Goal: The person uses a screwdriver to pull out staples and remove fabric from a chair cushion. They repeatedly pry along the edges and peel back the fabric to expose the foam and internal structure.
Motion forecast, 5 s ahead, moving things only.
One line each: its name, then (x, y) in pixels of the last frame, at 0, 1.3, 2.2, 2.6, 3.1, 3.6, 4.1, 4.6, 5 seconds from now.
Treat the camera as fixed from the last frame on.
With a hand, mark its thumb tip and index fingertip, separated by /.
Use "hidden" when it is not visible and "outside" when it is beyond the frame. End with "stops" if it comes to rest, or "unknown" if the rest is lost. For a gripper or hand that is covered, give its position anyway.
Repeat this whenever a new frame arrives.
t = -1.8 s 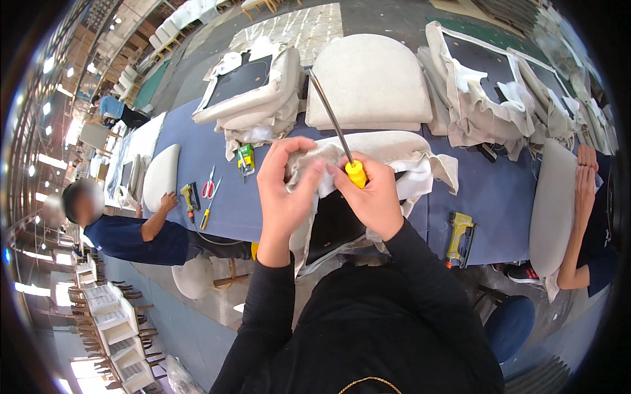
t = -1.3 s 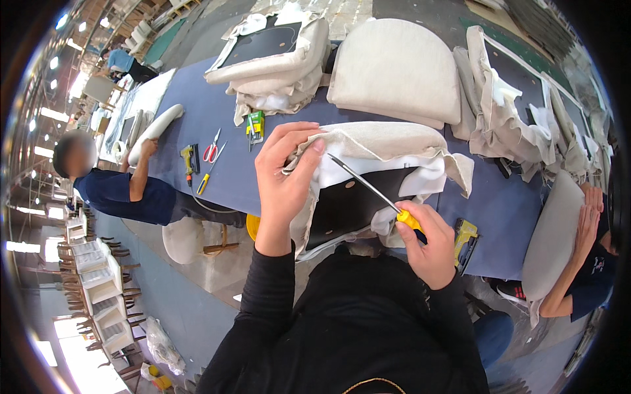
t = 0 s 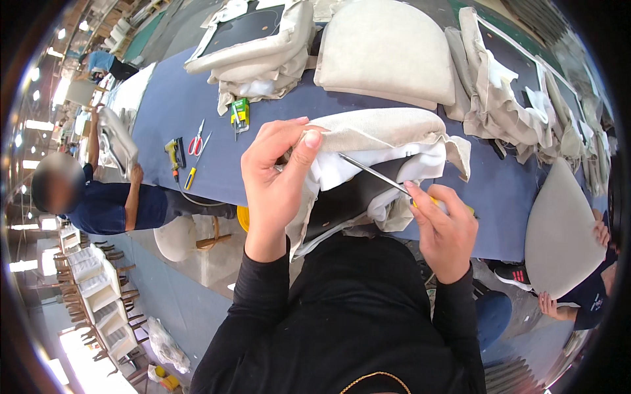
yellow-handled screwdriver: (406, 192) (467, 255) (477, 263) (514, 238) (510, 230) (512, 194) (525, 161) (479, 147) (437, 162)
beige fabric-covered chair cushion: (367, 172) (398, 220) (408, 222) (440, 220) (442, 229) (430, 228) (408, 234) stops
left hand: (319, 136)/(317, 132) (368, 268)/(402, 180) (384, 271)/(424, 185) (409, 267)/(455, 218) (426, 273)/(481, 248) (361, 269)/(429, 253) (450, 217)/(466, 200) (453, 179)/(437, 174) (446, 194)/(425, 188)
right hand: (415, 208)/(410, 183) (465, 266)/(461, 241) (481, 273)/(479, 247) (495, 238)/(493, 237) (497, 221)/(494, 212) (505, 201)/(514, 198) (527, 166)/(502, 148) (473, 175)/(464, 162) (442, 192)/(441, 173)

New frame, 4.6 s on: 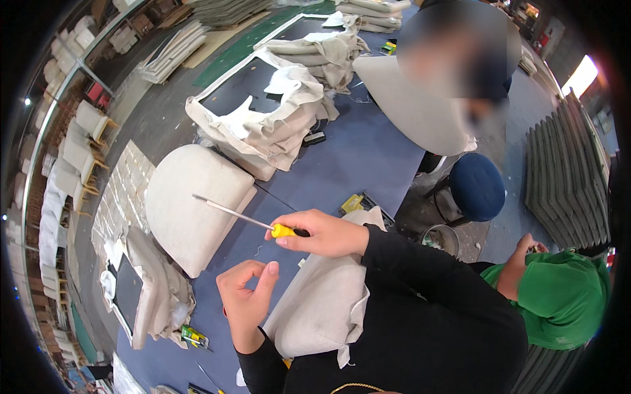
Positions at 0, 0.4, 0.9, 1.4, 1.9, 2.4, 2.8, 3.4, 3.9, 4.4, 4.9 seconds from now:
yellow-handled screwdriver: (262, 226) (265, 262) (270, 262) (268, 264) (257, 268) (264, 266) (268, 263) (261, 262) (270, 245) stops
left hand: (276, 266)/(268, 275) (289, 271)/(280, 282) (186, 389)/(171, 368) unknown
right hand: (279, 247)/(272, 241) (289, 270)/(277, 260) (287, 271)/(281, 264) (286, 273)/(280, 264) (278, 274)/(276, 267) (284, 271)/(284, 266) (285, 266)/(281, 258) (282, 266)/(278, 260) (288, 253)/(283, 246) stops

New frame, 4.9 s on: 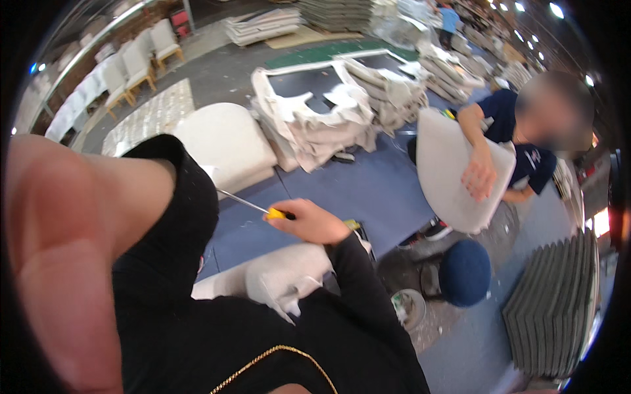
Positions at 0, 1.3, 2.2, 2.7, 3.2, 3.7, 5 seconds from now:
yellow-handled screwdriver: (262, 210) (263, 215) (269, 232) (261, 227) (246, 178) (259, 196) (244, 222)
right hand: (273, 224)/(272, 219) (276, 224)/(273, 221) (280, 243)/(277, 237) (269, 237)/(266, 233) (256, 189)/(260, 182) (271, 212)/(271, 207) (258, 230)/(260, 226)

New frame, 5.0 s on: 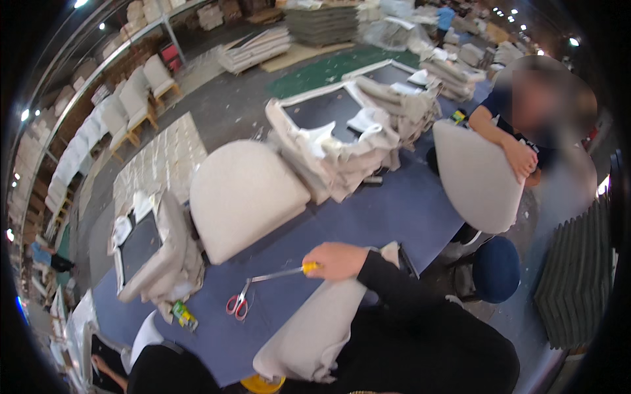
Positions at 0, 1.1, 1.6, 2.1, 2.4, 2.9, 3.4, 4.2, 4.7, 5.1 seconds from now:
yellow-handled screwdriver: (294, 271) (303, 278) (305, 280) (265, 274) (241, 296) (268, 271) (264, 267) (251, 215) (298, 239) (299, 283)
beige fabric-covered chair cushion: (315, 325) (315, 325) (315, 325) (315, 325) (315, 325) (315, 325) (315, 325) (315, 325) (338, 281) (348, 298)
small wad of white stuffing: hidden hidden hidden hidden hidden (281, 268) (284, 281) (266, 220) (308, 230) (303, 269)
right hand: (310, 277)/(310, 271) (320, 281)/(320, 276) (321, 282)/(318, 276) (286, 293)/(282, 284) (273, 285)/(259, 272) (278, 260)/(267, 258) (285, 275)/(286, 275) (333, 304)/(314, 264) (384, 296)/(356, 237) (392, 306)/(362, 250)

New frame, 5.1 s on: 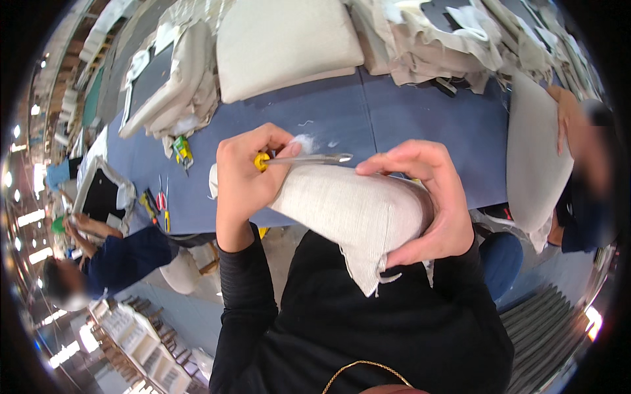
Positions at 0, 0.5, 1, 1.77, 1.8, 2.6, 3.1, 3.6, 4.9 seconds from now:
yellow-handled screwdriver: (288, 161) (285, 160) (296, 117) (285, 152) (283, 153) (386, 176) (394, 205) (411, 195) (408, 174)
beige fabric-covered chair cushion: (340, 209) (323, 251) (304, 235) (306, 248) (304, 248) (349, 289) (349, 289) (333, 279) (337, 284)
small wad of white stuffing: (302, 144) (308, 154) (311, 124) (295, 157) (294, 157) (341, 179) (383, 200) (414, 203) (412, 181)
left hand: (293, 148)/(287, 146) (295, 158)/(291, 151) (305, 125)/(298, 119) (287, 156)/(280, 153) (285, 158)/(278, 156) (348, 167)/(352, 161) (361, 211)/(377, 186) (314, 312)/(360, 286) (322, 310)/(368, 286)
right hand: (376, 270)/(386, 166) (369, 220)/(347, 157) (352, 282)/(360, 225) (334, 298)/(363, 260) (332, 299)/(359, 261) (361, 185)/(349, 144) (407, 196)/(380, 173) (441, 197)/(408, 177) (436, 177)/(405, 158)

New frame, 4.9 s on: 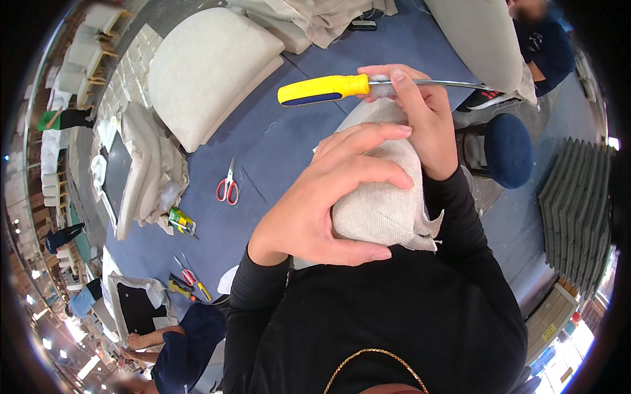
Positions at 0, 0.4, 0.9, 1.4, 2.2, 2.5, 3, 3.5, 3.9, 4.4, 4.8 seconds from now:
yellow-handled screwdriver: (373, 84) (451, 60) (375, 176) (377, 159) (331, 137) (335, 151) (373, 171) (379, 177) (400, 183) (414, 193) (432, 179)
beige fabric-covered chair cushion: (375, 187) (355, 164) (317, 133) (291, 145) (261, 164) (259, 170) (240, 191) (245, 204) (254, 215) (275, 217) (269, 226)
small wad of white stuffing: (381, 87) hidden hidden hidden (361, 139) (338, 162) (281, 218) (299, 235) hidden hidden hidden
left hand: (384, 251)/(408, 187) (342, 227)/(349, 181) (242, 122)/(222, 84) (218, 105)/(208, 101) (234, 126)/(229, 117) (243, 137)/(237, 126) (276, 219)/(228, 146) (287, 249)/(252, 164) (300, 260)/(268, 176) (322, 260)/(288, 178) (318, 261)/(281, 190)
right hand: (396, 68)/(362, 75) (482, 65)/(454, 57) (379, 161)/(367, 177) (373, 171)/(366, 155) (350, 154)/(344, 130) (354, 164)/(352, 161) (380, 178)/(380, 172) (382, 189)/(382, 171) (406, 194)/(408, 173) (418, 202)/(424, 180) (447, 182)/(445, 169)

